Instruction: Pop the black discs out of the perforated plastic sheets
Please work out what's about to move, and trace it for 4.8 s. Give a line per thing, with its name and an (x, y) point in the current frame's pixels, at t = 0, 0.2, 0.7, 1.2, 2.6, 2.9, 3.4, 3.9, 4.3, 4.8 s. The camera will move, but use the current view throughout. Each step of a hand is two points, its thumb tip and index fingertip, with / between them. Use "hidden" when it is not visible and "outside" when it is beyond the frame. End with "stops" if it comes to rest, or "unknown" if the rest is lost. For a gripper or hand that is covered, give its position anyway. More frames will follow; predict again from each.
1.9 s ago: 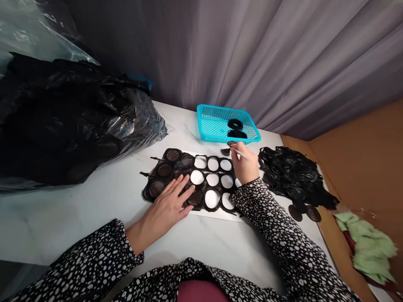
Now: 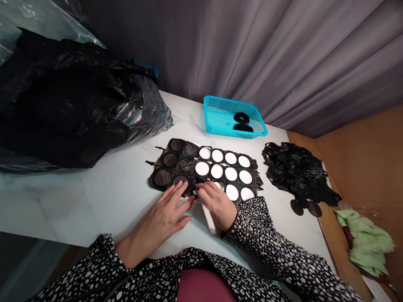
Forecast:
white craft knife: (208, 216) (255, 159) (198, 180) (197, 183) (200, 160) (200, 160) (192, 190) (205, 146) (201, 143) (199, 145)
left hand: (189, 212)/(194, 199) (190, 214)/(195, 199) (178, 215)/(180, 200) (178, 213)/(180, 200) (182, 192)/(183, 176) (182, 192)/(184, 176) (182, 192)/(182, 180) (186, 176)/(186, 163) stops
right hand: (202, 195)/(197, 198) (235, 154)/(233, 158) (182, 191)/(187, 194) (181, 192)/(184, 195) (185, 169)/(191, 171) (185, 169)/(191, 171) (182, 178)/(181, 180) (196, 142)/(196, 145) (188, 151)/(191, 154) (186, 152)/(188, 154)

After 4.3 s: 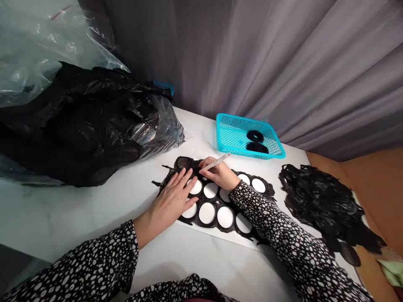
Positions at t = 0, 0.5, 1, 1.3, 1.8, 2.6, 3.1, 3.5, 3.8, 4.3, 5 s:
white craft knife: (215, 163) (212, 164) (210, 168) (219, 162) (239, 131) (194, 157) (195, 156) (195, 156) (194, 156) (186, 172) (187, 181)
bunch of black discs: hidden hidden hidden (211, 161) (220, 127) hidden hidden hidden hidden hidden hidden
left hand: (197, 196)/(197, 179) (195, 196)/(197, 179) (195, 196)/(196, 179) (194, 195)/(196, 178) (195, 197)/(194, 176) (182, 189)/(182, 175) (181, 190)/(182, 177) (181, 190)/(182, 177) (181, 190)/(182, 178) (180, 189)/(181, 177) (174, 208)/(172, 190)
right hand: (201, 170)/(203, 173) (198, 171)/(200, 173) (197, 172)/(197, 175) (209, 162)/(208, 167) (223, 128)/(222, 134) (182, 167)/(183, 168) (181, 165)/(184, 167) (182, 166)/(185, 168) (182, 166)/(183, 168) (184, 167)/(179, 169) (184, 173)/(182, 179)

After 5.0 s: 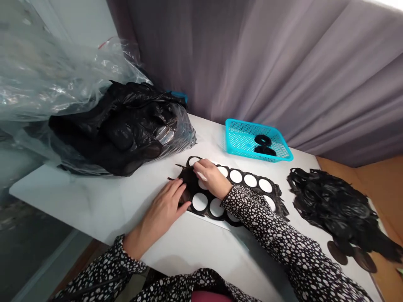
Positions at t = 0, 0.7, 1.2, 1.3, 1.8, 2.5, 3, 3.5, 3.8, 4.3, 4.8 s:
white craft knife: (200, 175) (200, 169) (221, 153) (225, 150) (197, 193) (195, 192) (241, 168) outside outside outside outside
bunch of black discs: hidden hidden hidden (206, 160) hidden hidden (213, 170) (390, 261) (401, 272) outside outside
left hand: (188, 198)/(187, 184) (188, 204)/(187, 187) (188, 204)/(188, 188) (188, 203)/(189, 187) (183, 228)/(183, 211) (181, 226)/(182, 211) (179, 224)/(183, 208) (184, 215)/(190, 196) (179, 219)/(188, 201) (179, 207)/(181, 200) (278, 208)/(278, 205)
right hand: (197, 169)/(195, 174) (188, 179)/(191, 181) (197, 170)/(196, 174) (211, 153)/(214, 159) (184, 196)/(185, 201) (182, 202)/(184, 205) (219, 166)/(225, 174) (402, 264)/outside outside outside outside

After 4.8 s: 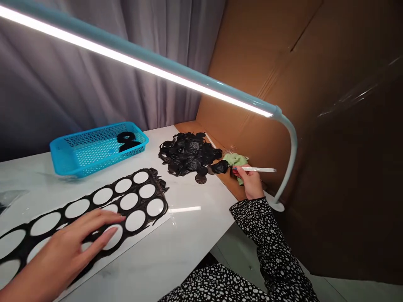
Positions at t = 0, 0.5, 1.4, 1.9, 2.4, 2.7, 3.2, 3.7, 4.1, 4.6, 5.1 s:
white craft knife: (255, 169) (236, 163) (214, 161) (208, 166) (208, 169) (214, 168) (208, 172) (214, 173) (221, 177) (223, 182) (209, 192)
bunch of black discs: (220, 167) (220, 165) (196, 167) (186, 172) (188, 175) (187, 175) (180, 179) (187, 179) (188, 202) (193, 205) (194, 179)
single black disc: hidden hidden (193, 187) (187, 197) (187, 197) (187, 197) (187, 197) (187, 197) (187, 197) (196, 198) hidden
left hand: (128, 222)/(135, 214) (209, 168)/(213, 166) (193, 183)/(189, 176) (182, 174)/(187, 179) (182, 174)/(187, 180) (180, 173)/(185, 179) (180, 180)/(185, 179) (181, 181)/(181, 183) (184, 198)/(187, 198) (189, 203)/(189, 207) (192, 179)/(194, 179)
right hand: (237, 166)/(236, 169) (224, 165)/(225, 169) (206, 159)/(207, 163) (198, 165)/(199, 169) (198, 168)/(199, 171) (202, 166)/(202, 170) (194, 174)/(194, 181) (199, 173)/(196, 177) (206, 181)/(204, 184) (209, 187)/(207, 191) (201, 186)/(199, 191)

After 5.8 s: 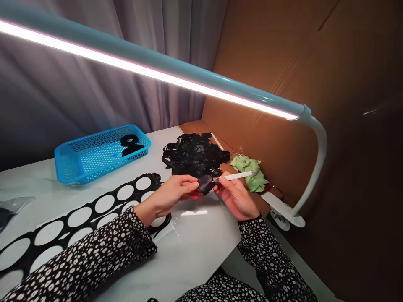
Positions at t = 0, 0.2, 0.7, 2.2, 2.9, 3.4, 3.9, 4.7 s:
white craft knife: (234, 176) (227, 180) (210, 199) (217, 175) (168, 215) (175, 220) (176, 225) (166, 197)
bunch of black discs: (206, 184) (193, 187) (175, 197) (197, 193) hidden hidden hidden hidden
thin black ring scraps: hidden hidden hidden (154, 215) (148, 246) (157, 226) (157, 225) (147, 208)
left hand: (202, 183)/(204, 185) (189, 191)/(187, 192) (175, 199)/(169, 194) (148, 215)/(145, 200) (142, 237)/(144, 225) (161, 266)/(160, 239) (159, 266)/(161, 239) (160, 250)/(153, 223)
right hand: (220, 177)/(220, 183) (210, 180)/(209, 186) (182, 199)/(176, 201) (197, 181)/(196, 184) (161, 218)/(167, 225) (157, 235)/(158, 240) (158, 235)/(162, 239) (150, 209)/(156, 213)

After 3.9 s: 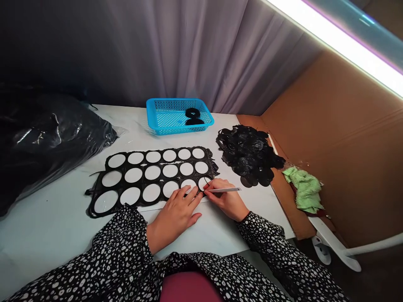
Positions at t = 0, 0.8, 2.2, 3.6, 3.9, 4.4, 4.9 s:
white craft knife: (223, 190) (220, 165) (213, 190) (213, 159) (214, 161) (218, 147) (210, 142)
thin black ring scraps: (206, 183) (202, 167) (200, 168) (197, 154) (197, 155) (206, 144) (193, 148)
left hand: (200, 212)/(206, 195) (204, 201)/(203, 180) (203, 201)/(201, 179) (201, 182)/(197, 165) (200, 181)/(198, 164) (200, 182)/(198, 165) (190, 182)/(185, 165)
right hand: (206, 191)/(208, 195) (204, 169)/(206, 174) (202, 176)/(201, 178) (199, 161)/(201, 165) (200, 162)/(202, 165) (212, 142)/(211, 146) (196, 147)/(200, 150)

